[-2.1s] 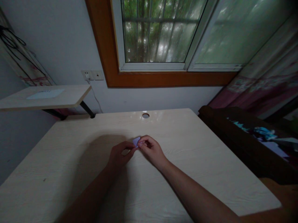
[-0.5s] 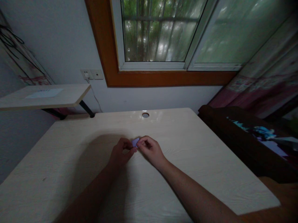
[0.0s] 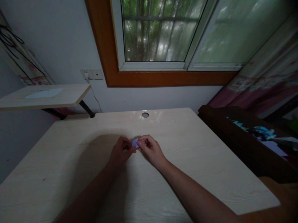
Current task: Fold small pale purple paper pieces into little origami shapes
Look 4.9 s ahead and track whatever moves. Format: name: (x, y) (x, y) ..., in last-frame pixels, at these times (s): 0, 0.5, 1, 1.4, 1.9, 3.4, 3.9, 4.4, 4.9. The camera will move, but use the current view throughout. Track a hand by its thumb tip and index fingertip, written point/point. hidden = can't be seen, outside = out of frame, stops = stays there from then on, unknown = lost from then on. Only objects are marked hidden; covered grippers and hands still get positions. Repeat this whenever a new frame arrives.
left hand: (135, 147)/(129, 144) (134, 146)/(129, 143) (135, 147)/(129, 143) (135, 147)/(129, 141) (135, 147)/(129, 141) (135, 147)/(131, 138) stops

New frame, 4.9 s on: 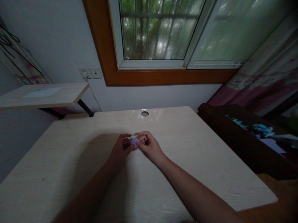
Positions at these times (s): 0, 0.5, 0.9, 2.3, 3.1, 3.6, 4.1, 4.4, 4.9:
right hand: (137, 143)/(138, 136) (137, 143)/(138, 136) (138, 142)/(140, 136) (138, 143)/(138, 145) (137, 142)/(139, 142) (137, 145)/(139, 140) (140, 143)/(142, 139) (138, 143)/(140, 140) (138, 146)/(139, 139)

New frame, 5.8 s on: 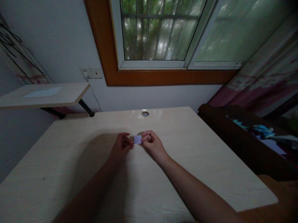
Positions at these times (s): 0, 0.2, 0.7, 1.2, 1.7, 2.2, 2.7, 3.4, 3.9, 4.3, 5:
small pale purple folded paper: (138, 139) (135, 141) (135, 144) (137, 142) (137, 141) (135, 144) (135, 144) (135, 143) (134, 146) (135, 148) (135, 146)
left hand: (131, 146)/(129, 135) (134, 145)/(130, 135) (135, 146)/(132, 136) (134, 146)/(130, 136) (134, 144)/(130, 135) (135, 146)/(132, 136) (134, 145)/(131, 136) (136, 147)/(133, 137) (135, 146)/(135, 140) (136, 146)/(134, 138) (134, 143)/(132, 137)
right hand: (142, 142)/(143, 136) (140, 143)/(140, 137) (138, 145)/(138, 139) (141, 142)/(141, 136) (141, 140)/(142, 135) (138, 145)/(138, 139) (140, 142)/(141, 135) (140, 142)/(141, 136) (138, 146)/(138, 140) (139, 148)/(137, 141) (138, 145)/(137, 139)

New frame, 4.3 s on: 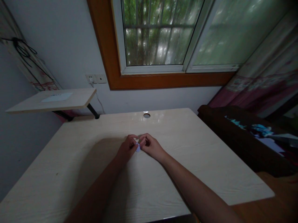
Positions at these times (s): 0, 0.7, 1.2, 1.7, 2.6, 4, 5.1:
small pale purple folded paper: (138, 147) (138, 145) (139, 145) (138, 144) (139, 145) (140, 139) (140, 142)
left hand: (138, 145)/(137, 138) (137, 143)/(135, 137) (138, 144)/(138, 146) (137, 143)/(137, 144) (137, 145)/(137, 147) (134, 140)/(134, 137) (136, 143)/(137, 139)
right hand: (141, 147)/(140, 140) (140, 144)/(139, 139) (142, 142)/(143, 135) (141, 143)/(142, 136) (141, 144)/(141, 138) (145, 138)/(144, 136) (142, 140)/(141, 137)

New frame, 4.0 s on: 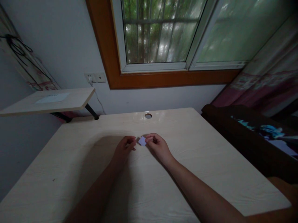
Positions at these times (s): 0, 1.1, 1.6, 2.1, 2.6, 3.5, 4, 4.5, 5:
small pale purple folded paper: (142, 141) (142, 144) (141, 145) stops
left hand: (135, 142)/(135, 139) (137, 146)/(138, 141) (139, 148)/(140, 143) (139, 149)/(140, 144) (138, 147)/(139, 146) (135, 144)/(138, 144) (136, 145)/(136, 144) (137, 146)/(138, 146) (139, 148)/(138, 146)
right hand: (147, 140)/(146, 138) (144, 143)/(143, 140) (144, 143)/(143, 140) (144, 143)/(143, 140) (143, 145)/(143, 142) (142, 147)/(141, 148) (140, 149)/(139, 151) (141, 148)/(141, 146) (142, 147)/(142, 146)

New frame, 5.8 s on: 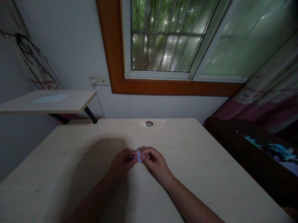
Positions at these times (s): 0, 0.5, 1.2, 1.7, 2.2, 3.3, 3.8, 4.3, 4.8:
left hand: (138, 160)/(136, 158) (137, 159)/(135, 157) (138, 159)/(136, 153) (139, 161)/(137, 153) (138, 161)/(136, 162) (138, 160)/(137, 163) (137, 156)/(137, 162) (138, 160)/(137, 163) (139, 161)/(136, 165)
right hand: (141, 157)/(142, 156) (141, 158)/(141, 156) (141, 157)/(141, 151) stops

